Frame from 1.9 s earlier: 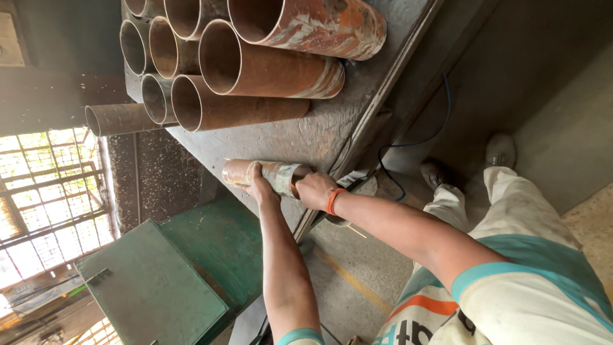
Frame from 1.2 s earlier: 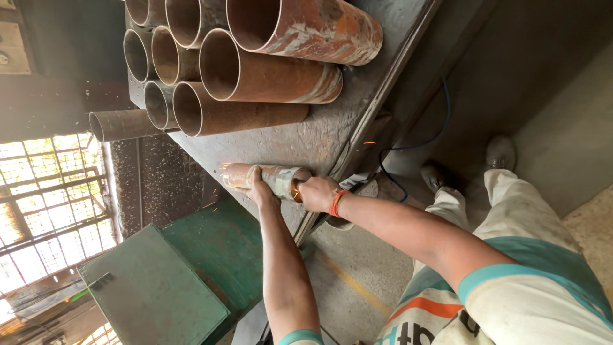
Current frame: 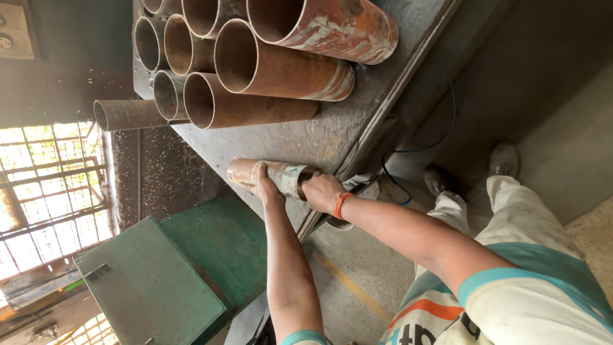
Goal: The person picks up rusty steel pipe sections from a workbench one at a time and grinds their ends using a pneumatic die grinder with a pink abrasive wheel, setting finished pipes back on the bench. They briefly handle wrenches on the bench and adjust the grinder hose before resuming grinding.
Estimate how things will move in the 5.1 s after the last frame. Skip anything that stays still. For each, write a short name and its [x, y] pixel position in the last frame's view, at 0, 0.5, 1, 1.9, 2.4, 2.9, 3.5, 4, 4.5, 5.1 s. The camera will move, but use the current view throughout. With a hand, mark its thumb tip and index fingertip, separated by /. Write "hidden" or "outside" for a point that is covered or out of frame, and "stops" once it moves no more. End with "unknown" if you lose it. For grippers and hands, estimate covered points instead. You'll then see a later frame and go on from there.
rusty steel pipe with pale patches: [273, 177] [272, 177] [271, 176] [275, 175] [277, 172] [314, 164] outside outside outside outside
die grinder with pink wheel: [306, 179] [307, 184] [305, 186] [326, 196] [377, 191] [508, 178] outside outside outside [381, 167]
blue air hose: [415, 150] [415, 150] [415, 150] [415, 150] [387, 211] [433, 200] [512, 146] [527, 134] [488, 151] [384, 175]
left hand: [263, 164]/[238, 182] [262, 164]/[238, 183] [261, 163]/[237, 181] [256, 166]/[236, 190] [246, 170]/[248, 168] [308, 186]/[273, 161] outside outside outside [167, 154]/[141, 151]
right hand: [312, 196]/[314, 197] [312, 196]/[314, 196] [310, 192]/[310, 193] [329, 208]/[325, 181] [373, 207]/[380, 177] [482, 190]/[517, 164] outside outside [598, 145]/outside [377, 177]/[374, 148]

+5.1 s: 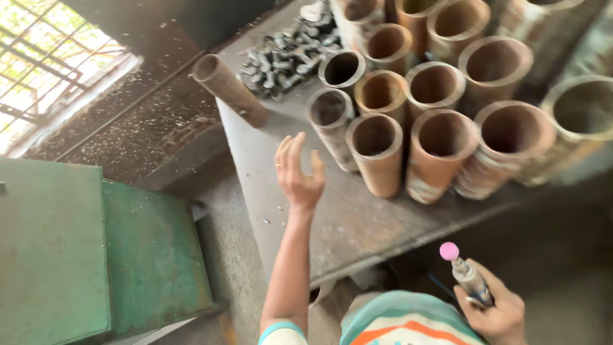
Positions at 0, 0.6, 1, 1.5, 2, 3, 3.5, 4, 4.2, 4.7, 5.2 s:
narrow rusty steel pipe: [231, 91] [232, 94] [281, 155] [292, 159] [277, 203] [311, 217] [302, 214] [304, 218] [300, 217] [295, 223] [292, 224]
die grinder with pink wheel: [471, 281] [440, 273] [427, 263] [430, 284] [427, 287] [453, 322] [493, 343] [520, 344] [501, 340] [408, 285] [350, 247]
blue air hose: [439, 285] [402, 278] [399, 276] [396, 284] [395, 284] [417, 301] [459, 298] [492, 295] outside [500, 323] [427, 307]
left hand: [311, 152]/[303, 136] [227, 84]/[208, 71] [264, 123]/[226, 118] [292, 144]/[277, 149] [278, 214]/[274, 178] [302, 228]/[318, 198] [316, 209]/[294, 203] [327, 203]/[282, 200] [321, 204]/[285, 202] [316, 205]/[282, 213] [311, 208]/[271, 215]
right hand: [459, 285]/[475, 263] [429, 278]/[446, 257] [415, 269]/[430, 249] [418, 287]/[434, 268] [414, 290]/[431, 270] [439, 324]/[456, 303] outside/[498, 327] outside/[529, 331] outside/[504, 324] [407, 303]/[401, 271] [353, 264]/[349, 263]

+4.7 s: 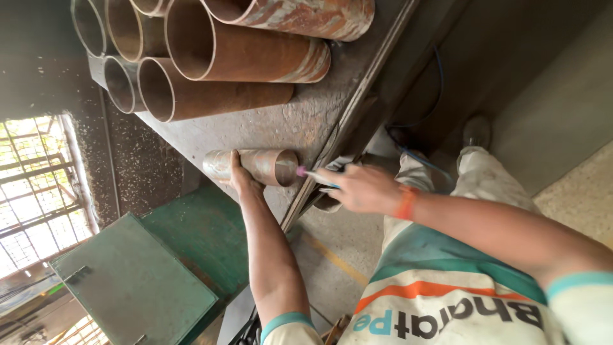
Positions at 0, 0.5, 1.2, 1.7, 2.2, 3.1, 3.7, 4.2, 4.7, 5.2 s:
die grinder with pink wheel: [329, 177] [290, 164] [286, 171] stops
blue air hose: [421, 161] [375, 173] [384, 158] stops
right hand: [333, 195]/[318, 168] [300, 177]/[299, 177] [298, 182]/[297, 183] [299, 182]/[298, 184] [294, 180]/[294, 182] [296, 180]/[296, 180] [294, 179]/[293, 179] [290, 180]/[291, 182] [295, 181]/[296, 180] [296, 181]/[296, 182]

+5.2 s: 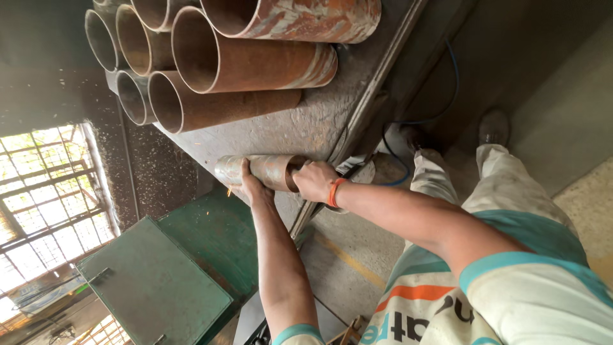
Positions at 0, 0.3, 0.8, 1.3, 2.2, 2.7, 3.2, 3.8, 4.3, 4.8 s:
die grinder with pink wheel: [296, 172] [295, 173] [295, 171] [297, 173] [298, 174] [296, 173] [298, 169] [298, 171] [304, 173] [340, 167]
blue air hose: [398, 159] [398, 159] [398, 159] [398, 159] [398, 159] [398, 159] [398, 159] [398, 159] [373, 158] hidden
right hand: [306, 185]/[307, 186] [305, 183]/[306, 185] [305, 183]/[306, 183] [307, 183]/[308, 185] [309, 183]/[309, 184] [303, 182]/[304, 183] [304, 184]/[306, 185] [307, 184]/[308, 185] [305, 180]/[309, 172] [340, 187]/[337, 154]

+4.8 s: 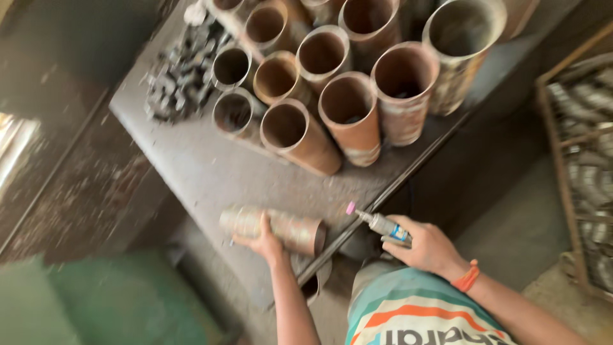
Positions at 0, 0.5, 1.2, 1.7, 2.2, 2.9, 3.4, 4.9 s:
narrow rusty steel pipe: [273, 230] [272, 230] [227, 175] [227, 165] [266, 181] stops
die grinder with pink wheel: [388, 228] [392, 215] [413, 214] [421, 223] [402, 200] [392, 227] [397, 218] [367, 197]
blue air hose: hidden hidden hidden hidden [380, 231] [355, 335] [343, 310] [326, 273]
left hand: [266, 216]/[232, 233] [267, 220]/[236, 238] [249, 169]/[196, 196] [254, 169]/[204, 178] [406, 279]/[394, 235] [312, 328]/[309, 328] [272, 303]/[263, 301] [267, 285]/[257, 288]
right hand: [385, 246]/[386, 218] [386, 234]/[393, 206] [402, 229]/[417, 201] [410, 238]/[427, 210] [385, 227]/[397, 197] [395, 263]/[379, 239] [394, 243]/[393, 229] [357, 212]/[358, 204]

